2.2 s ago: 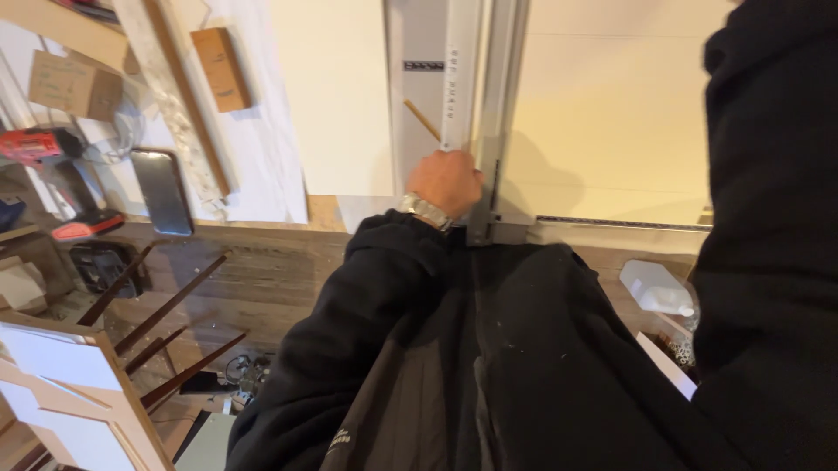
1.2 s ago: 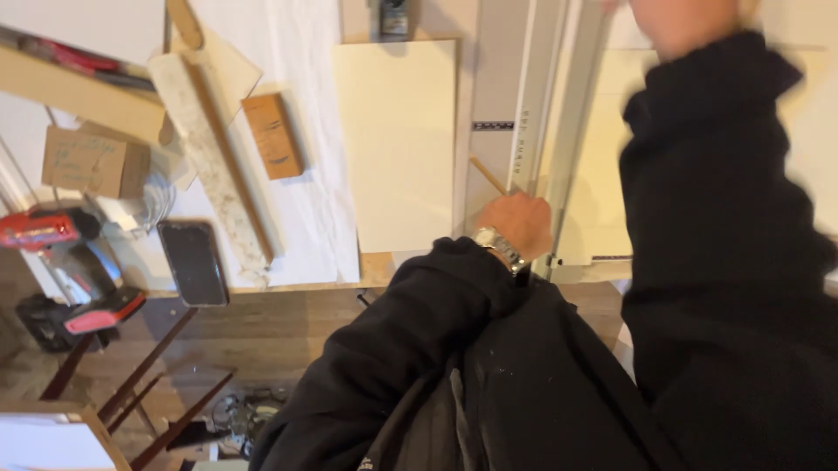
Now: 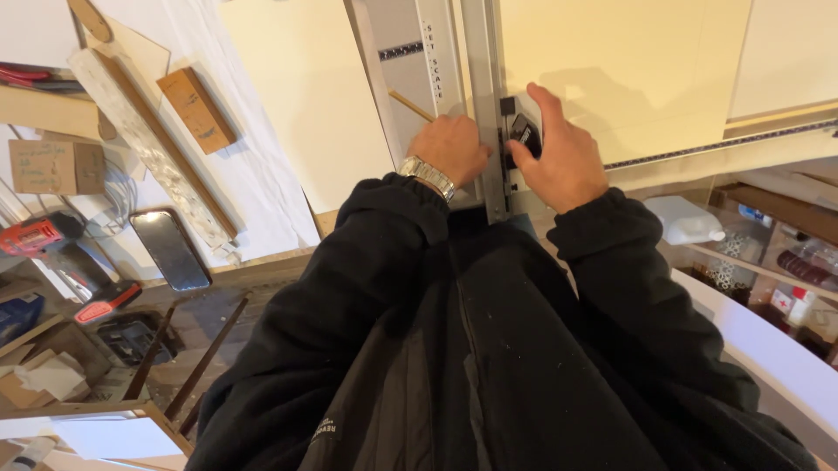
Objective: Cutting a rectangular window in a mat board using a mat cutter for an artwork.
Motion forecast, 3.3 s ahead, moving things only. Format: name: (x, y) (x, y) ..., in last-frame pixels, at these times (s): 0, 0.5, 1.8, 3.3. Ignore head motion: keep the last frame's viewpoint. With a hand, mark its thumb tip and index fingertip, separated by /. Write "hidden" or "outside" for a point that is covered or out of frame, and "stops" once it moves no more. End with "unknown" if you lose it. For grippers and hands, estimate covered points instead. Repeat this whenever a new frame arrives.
cream mat board with marked window: (618, 59) (618, 59) (603, 77) (613, 86)
hinged metal guide rail: (479, 72) (479, 72) (471, 105) (465, 98)
left hand: (487, 150)/(462, 149) (489, 145)/(466, 156) (480, 137)/(471, 156) (481, 133)/(490, 95)
right hand: (509, 146)/(536, 86) (709, 117)/(729, 95) (755, 51)/(765, 40) (741, 46)/(745, 38)

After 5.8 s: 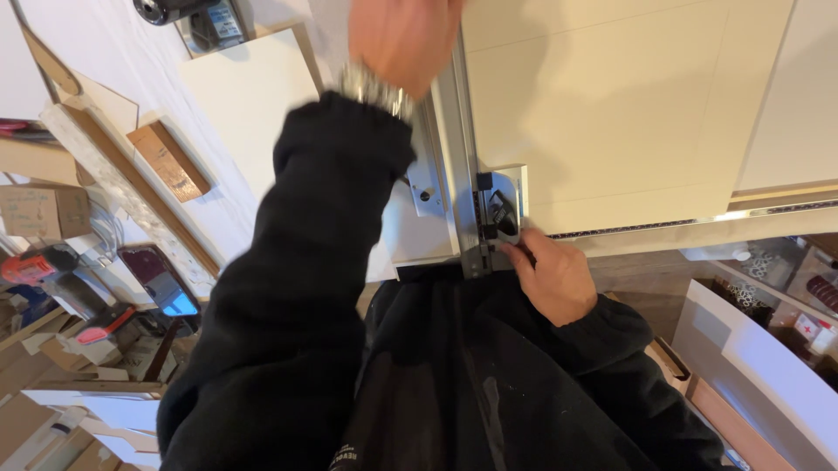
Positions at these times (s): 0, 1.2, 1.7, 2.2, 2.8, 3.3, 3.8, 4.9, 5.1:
silver and black bevel cutter head: (500, 209) (483, 76) (483, 76) (483, 76) (483, 76) (483, 76) (483, 76) (483, 76) (485, 85)
right hand: (505, 246)/(519, 246) (504, 1)/(522, 8) (460, 5)/(464, 2) outside (458, 8)/(465, 1) (453, 11)/(471, 7) (451, 13)/(466, 8) (479, 12)/(515, 26) (481, 48)/(498, 59)

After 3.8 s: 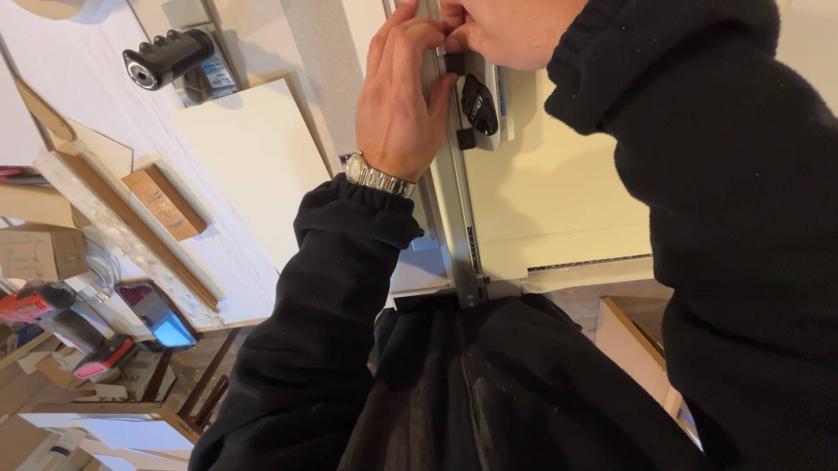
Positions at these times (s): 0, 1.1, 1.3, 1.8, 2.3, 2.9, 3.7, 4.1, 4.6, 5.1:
silver and black bevel cutter head: (479, 103) (479, 103) (483, 109) (497, 247) (487, 234) (487, 234) (484, 235) (489, 234) stops
left hand: (446, 75)/(439, 33) (443, 76)/(430, 40) (442, 88)/(426, 63) (424, 175)/(406, 156) (422, 228)/(417, 213) (438, 192)/(416, 140) (421, 170)/(406, 97) (421, 183)/(409, 98) (428, 175)/(412, 95) (428, 169)/(411, 123)
right hand: (448, 39)/(463, 33) (475, 48)/(511, 59) (477, 80)/(495, 88) (495, 258)/(499, 226) (546, 360)/(556, 357) (505, 298)/(526, 250) (483, 269)/(487, 221) (483, 270)/(496, 220) (486, 270)/(500, 220) (488, 263)/(499, 215)

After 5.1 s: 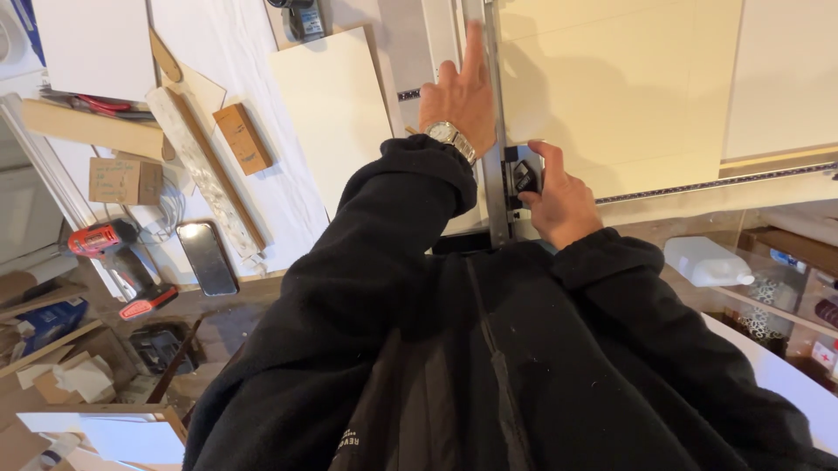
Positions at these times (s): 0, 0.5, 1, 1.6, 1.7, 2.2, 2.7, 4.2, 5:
silver and black bevel cutter head: (525, 175) (527, 178) (528, 131) (527, 62) (528, 61) (527, 61) (528, 59) hidden outside
hinged metal guide rail: (487, 92) (487, 92) (487, 92) (487, 92) (487, 92) (487, 92) (487, 92) hidden (439, 77)
left hand: (473, 109)/(462, 66) (461, 113)/(481, 41) (459, 128)/(479, 50) (463, 132)/(479, 52) (462, 131)/(478, 57) (464, 132)/(475, 57) (467, 125)/(480, 56) (476, 147)/(474, 144) (440, 147)/(424, 145)
right hand: (522, 197)/(537, 146) (525, 194)/(544, 176) (526, 138)/(542, 125) (517, 71)/(539, 52) stops

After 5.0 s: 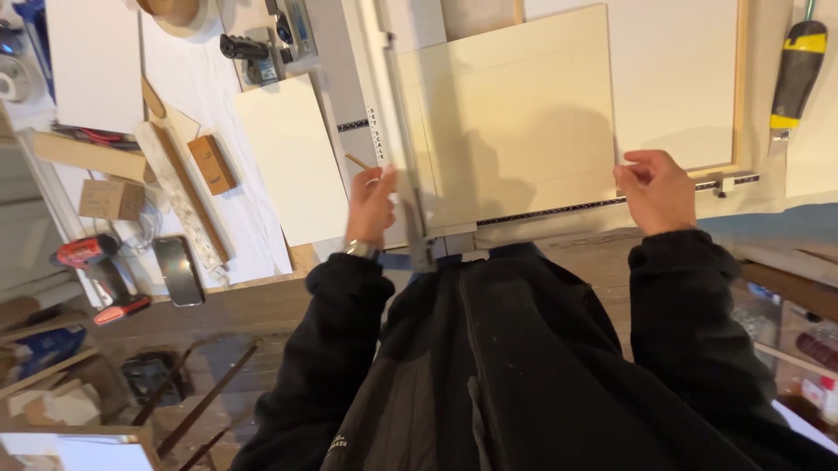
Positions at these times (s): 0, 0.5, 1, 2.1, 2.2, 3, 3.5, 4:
cream mat board with marked window: (511, 120) (511, 120) (541, 124) (627, 27) (602, 37) (526, 110) (510, 117) (512, 119)
hinged metal guide rail: (390, 111) (264, 101) (267, 83) (267, 83) (267, 83) (267, 83) (295, 171) (405, 146)
left hand: (387, 168)/(378, 169) (309, 194)/(285, 190) (526, 52)/(507, 27) (418, 17)/(415, 2) (434, 54)/(427, 43) (261, 229)/(245, 213) (291, 223)/(301, 204) (403, 208)/(396, 184)
right hand: (618, 171)/(631, 160) (624, 167)/(634, 157) (614, 235)/(622, 222) (604, 179)/(588, 117) (633, 146)/(622, 105) (608, 91)/(609, 71) (603, 93)/(608, 65) (612, 91)/(630, 43)

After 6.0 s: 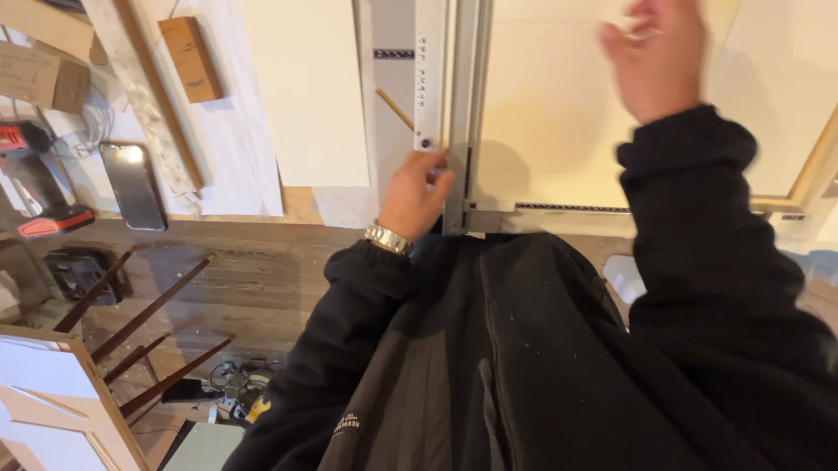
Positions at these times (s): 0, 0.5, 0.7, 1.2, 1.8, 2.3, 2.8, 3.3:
silver and black bevel cutter head: hidden hidden hidden (554, 103) (502, 131) (487, 156) (485, 167) (485, 168)
left hand: (448, 173)/(443, 149) (434, 208)/(433, 184) (414, 212)/(413, 187) (425, 184)/(428, 160) (444, 177)/(446, 152) (450, 168)/(457, 116) (451, 162)/(468, 123) (451, 167)/(469, 125)

